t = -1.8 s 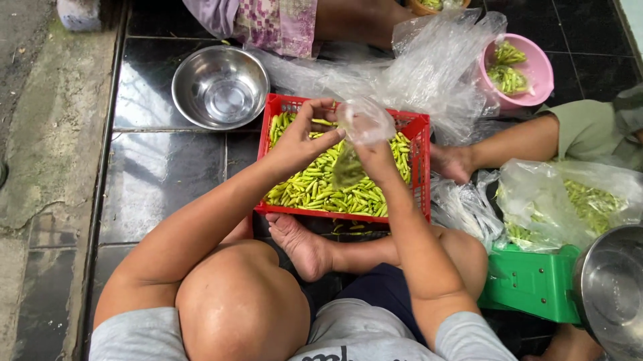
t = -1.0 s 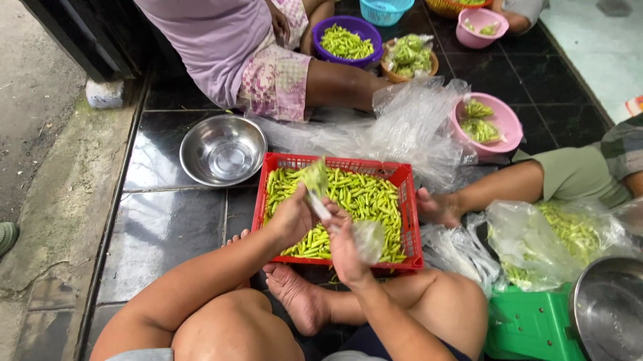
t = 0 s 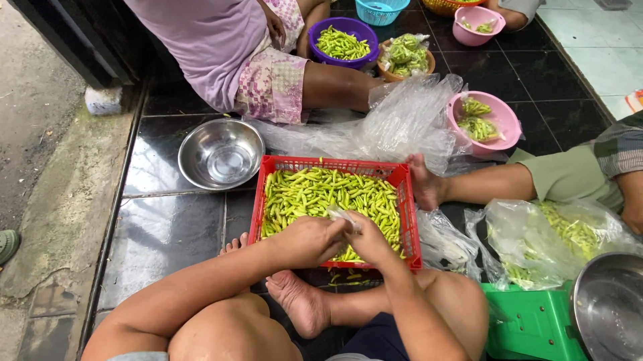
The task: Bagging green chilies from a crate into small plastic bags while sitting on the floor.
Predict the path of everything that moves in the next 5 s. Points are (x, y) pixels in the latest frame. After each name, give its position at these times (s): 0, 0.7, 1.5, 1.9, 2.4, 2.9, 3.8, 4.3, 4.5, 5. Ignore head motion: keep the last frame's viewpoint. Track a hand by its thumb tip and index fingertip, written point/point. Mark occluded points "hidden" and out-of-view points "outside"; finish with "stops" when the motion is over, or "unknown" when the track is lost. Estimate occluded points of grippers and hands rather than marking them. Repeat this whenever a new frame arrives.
small clear bag of green chilies: (344, 223) (337, 237) (348, 229) (343, 240) (336, 250) (337, 272) (483, 125) stops
small clear plastic bag: hidden hidden hidden hidden hidden hidden hidden (317, 191) (318, 185) (346, 212)
left hand: (341, 247)/(344, 231) (340, 221)/(325, 183) (347, 230)/(356, 208) (349, 242)/(347, 233) (340, 230)/(343, 225) (343, 247)/(355, 220) (337, 241)/(344, 218) (302, 176)/(312, 190) (322, 203)/(329, 192) (328, 216)/(334, 185)
right hand: (336, 231)/(332, 222) (349, 234)/(337, 231) (345, 225)/(352, 224) (346, 230)/(352, 229) (345, 248)/(348, 234) (336, 278)/(333, 258) (394, 162)/(385, 160) (309, 262)/(306, 241) (316, 279)/(310, 274) (370, 201)/(373, 190)

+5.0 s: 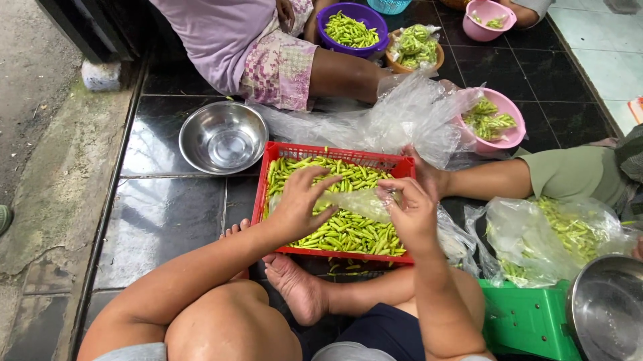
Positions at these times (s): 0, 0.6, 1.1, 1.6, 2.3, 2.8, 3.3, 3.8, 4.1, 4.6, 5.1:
small clear plastic bag: (354, 204) (334, 179) (348, 197) (344, 203) (338, 212) (337, 228) (331, 223) (315, 217) (313, 222) (316, 225) (324, 225)
left hand: (335, 207)/(343, 175) (340, 210)/(340, 212) (346, 238)/(343, 228) (338, 232)/(337, 218) (330, 214)/(334, 210) (327, 225)/(332, 210) (327, 217)/(320, 216) (308, 209)/(300, 204) (310, 214)/(304, 205) (314, 213)/(306, 211) (317, 217)/(313, 218)
right hand: (380, 194)/(383, 182) (356, 212)/(352, 213) (358, 225)/(360, 230) (352, 222)/(352, 226) (332, 230)/(338, 222) (342, 234)/(348, 215) (326, 231)/(325, 227) (323, 240)/(325, 209) (332, 234)/(328, 214) (352, 228)/(347, 220) (333, 211)/(336, 202)

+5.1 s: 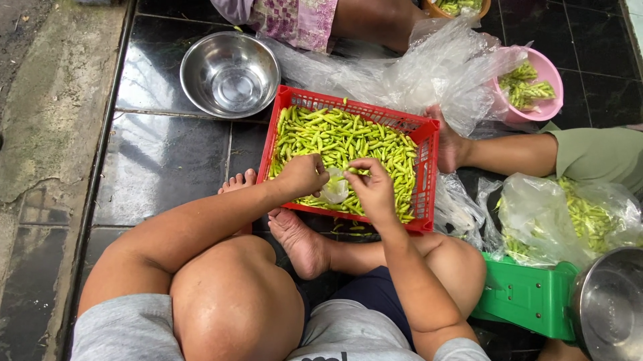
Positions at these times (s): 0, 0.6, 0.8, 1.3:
left hand: (329, 178)/(324, 178) (329, 171)/(325, 169) (327, 166)/(324, 164) (333, 175)/(329, 174)
right hand: (348, 173)/(352, 164) (365, 169)/(366, 155) (361, 197)/(387, 170) (358, 190)/(361, 175)

